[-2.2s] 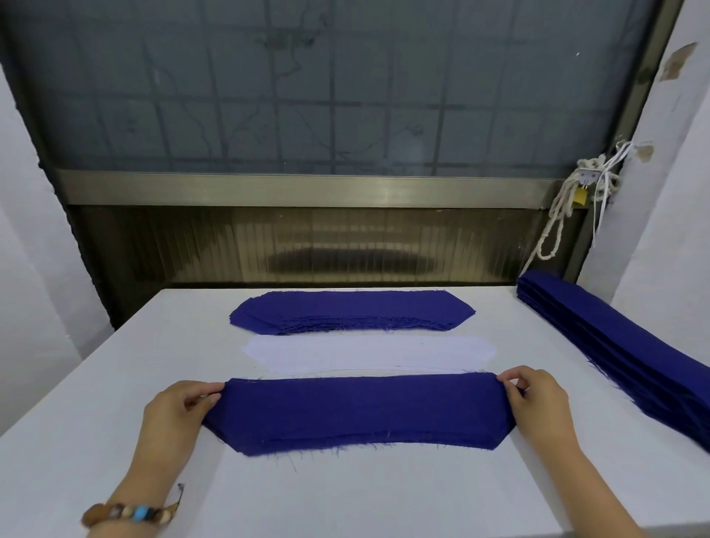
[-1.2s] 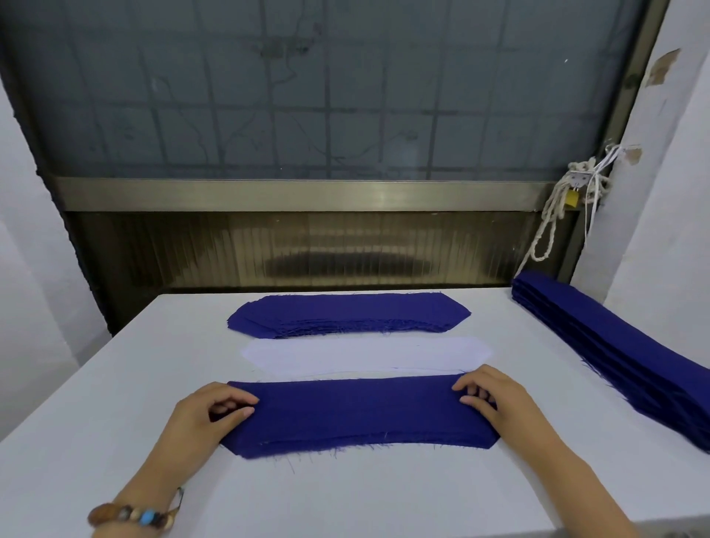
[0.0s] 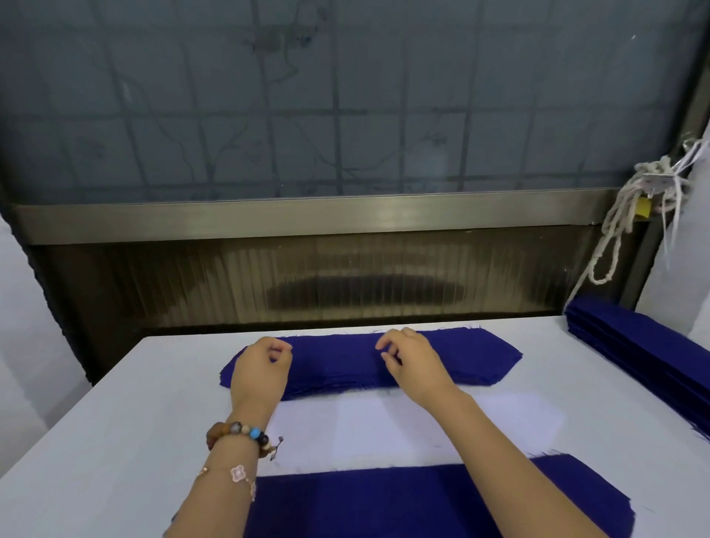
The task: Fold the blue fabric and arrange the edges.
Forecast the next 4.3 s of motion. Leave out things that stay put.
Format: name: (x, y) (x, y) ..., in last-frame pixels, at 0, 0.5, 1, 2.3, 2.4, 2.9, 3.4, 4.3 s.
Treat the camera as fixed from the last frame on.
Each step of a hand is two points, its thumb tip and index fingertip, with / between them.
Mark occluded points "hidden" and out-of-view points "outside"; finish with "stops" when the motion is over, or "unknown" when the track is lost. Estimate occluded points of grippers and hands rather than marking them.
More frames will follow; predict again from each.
left hand: (282, 346)/(287, 346) (287, 354)/(294, 353) (282, 350)/(265, 339) (270, 352)/(251, 347) (267, 352)/(254, 352) (294, 345)/(284, 334) (269, 339)/(277, 337) (267, 338)/(274, 335)
right hand: (387, 350)/(379, 342) (360, 349)/(366, 350) (364, 350)/(363, 334) (366, 350)/(360, 334) (366, 350)/(359, 334) (365, 353)/(360, 338) (373, 351)/(381, 327) (470, 337)/(472, 332)

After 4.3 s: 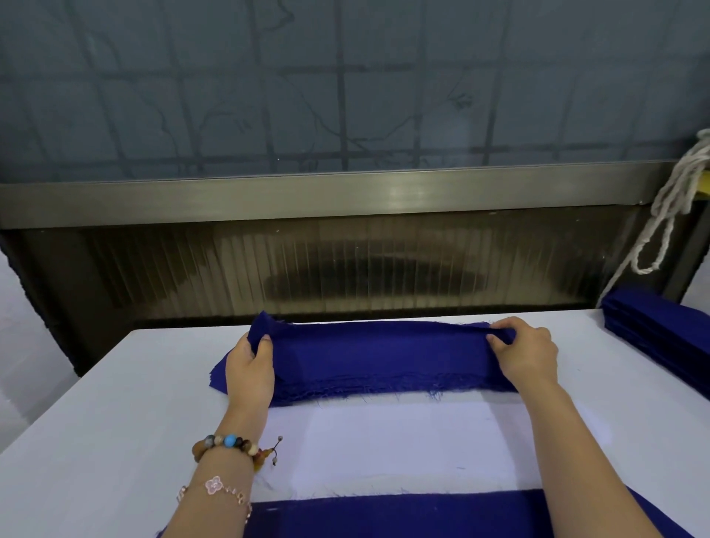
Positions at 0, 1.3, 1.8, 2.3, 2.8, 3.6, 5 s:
blue fabric piece: (383, 348) (391, 345) (389, 350) (410, 443) outside outside outside
left hand: (262, 334)/(270, 331) (250, 353)/(253, 337) (234, 356)/(241, 342) (187, 437)/(200, 421) outside/(200, 521) outside outside/(176, 537)
right hand: (492, 334)/(494, 328) (523, 331)/(532, 346) (527, 335)/(534, 349) (598, 419)/(616, 426) (654, 506)/(674, 534) (656, 526)/outside (674, 521)/(654, 515)

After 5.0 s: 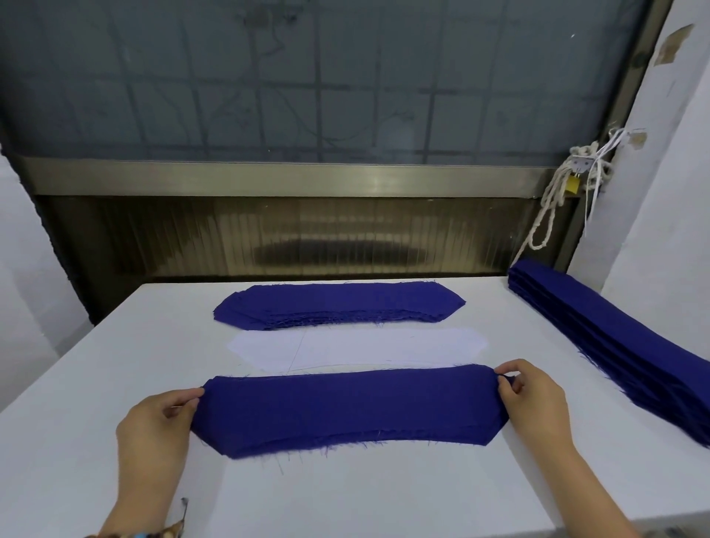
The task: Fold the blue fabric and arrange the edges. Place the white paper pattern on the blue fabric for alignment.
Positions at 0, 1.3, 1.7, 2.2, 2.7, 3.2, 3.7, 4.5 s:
left hand: (188, 405)/(205, 392) (258, 388)/(270, 395) (281, 326)/(284, 324) (279, 333)/(274, 323) (259, 334)/(238, 326) (244, 327)/(242, 332) (253, 339)/(251, 338) (249, 319)/(253, 321)
right hand: (507, 381)/(496, 378) (451, 365)/(457, 382) (382, 335)/(378, 332) (373, 338)/(369, 329) (366, 340)/(365, 326) stops

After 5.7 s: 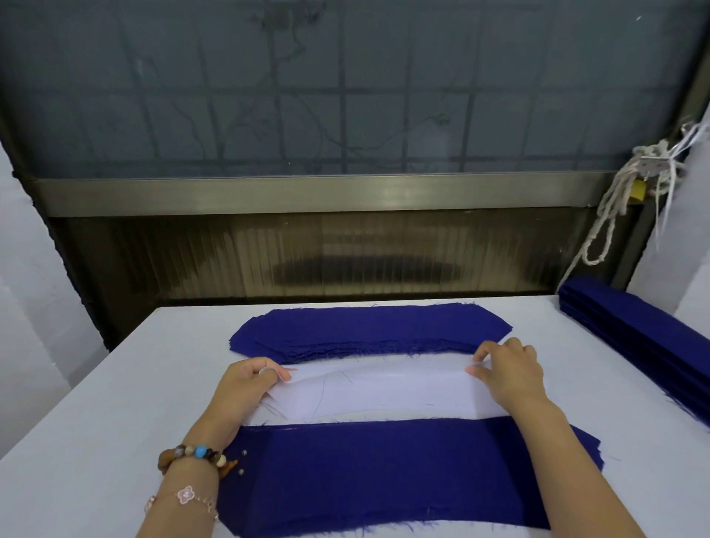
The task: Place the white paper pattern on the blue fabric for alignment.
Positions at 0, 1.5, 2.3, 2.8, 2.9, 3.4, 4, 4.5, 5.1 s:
white paper pattern piece: (386, 386) (388, 361) (395, 442) (391, 449) (392, 452) (391, 448) (397, 456) stops
left hand: (273, 370)/(288, 382) (265, 351)/(266, 360) (241, 440)/(217, 472) (231, 424)/(233, 453) (234, 428)/(236, 453) (233, 440)/(236, 436) (256, 457)/(251, 434) (256, 455)/(251, 425) (231, 449)/(230, 430)
right hand: (469, 359)/(475, 355) (529, 341)/(535, 343) (563, 411)/(567, 419) (560, 406)/(564, 424) (555, 404)/(561, 423) (550, 414)/(560, 427) (549, 419)/(560, 434) (549, 425)/(560, 438) (558, 423)/(568, 439)

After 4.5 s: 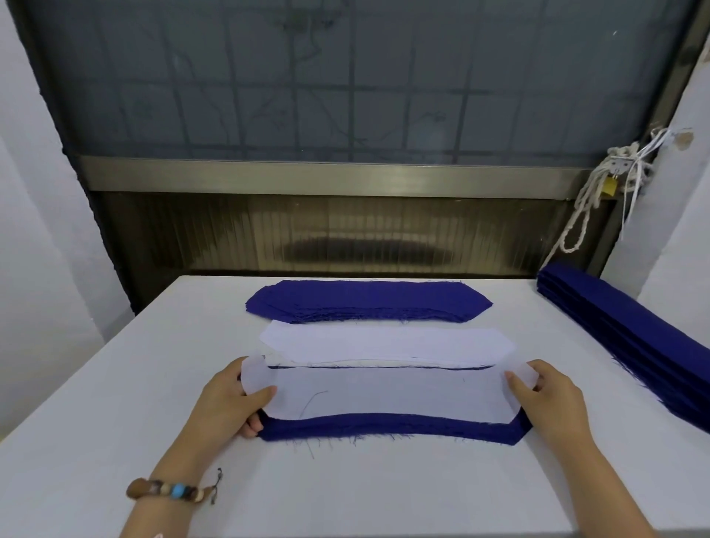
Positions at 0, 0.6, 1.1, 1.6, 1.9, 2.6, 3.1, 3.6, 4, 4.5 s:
left hand: (272, 385)/(269, 362) (251, 381)/(251, 366) (241, 383)/(252, 373) (250, 393)/(273, 376) (272, 395)/(276, 384) (299, 321)/(305, 324) (314, 333)/(314, 322) (317, 332)/(316, 320) (318, 329)/(310, 327) (312, 331)/(309, 322)
right hand: (511, 374)/(519, 384) (519, 374)/(526, 386) (526, 375)/(534, 371) (501, 383)/(493, 382) (501, 380)/(494, 382) (450, 334)/(447, 336) (406, 334)/(406, 329) (407, 333)/(401, 321) stops

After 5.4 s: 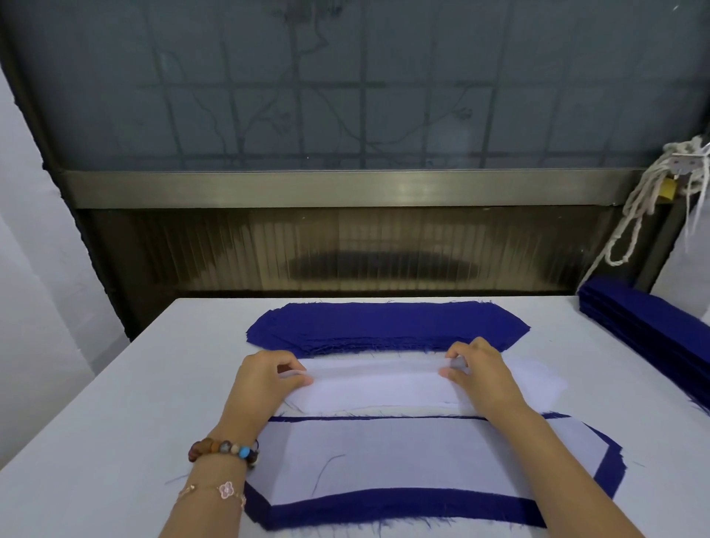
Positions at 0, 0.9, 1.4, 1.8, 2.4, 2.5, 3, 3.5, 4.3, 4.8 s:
white paper pattern piece: (399, 380) (415, 381) (413, 381) (407, 378) (405, 366) (406, 376) (405, 438) (406, 444) stops
left hand: (311, 379)/(305, 382) (310, 379)/(305, 381) (294, 362)/(284, 345) (280, 355)/(268, 332) (268, 344)/(257, 346) (264, 353)/(252, 355) (248, 418)/(243, 414) (247, 425)/(235, 404) (234, 443)/(245, 436) (224, 451)/(243, 437)
right hand: (441, 369)/(447, 360) (529, 360)/(545, 358) (544, 360)/(556, 366) (542, 350)/(556, 354) (549, 346)/(561, 348) (555, 355)/(568, 355) (575, 406)/(582, 414) (571, 412)/(584, 421) (583, 427)/(590, 415) (600, 432)/(585, 426)

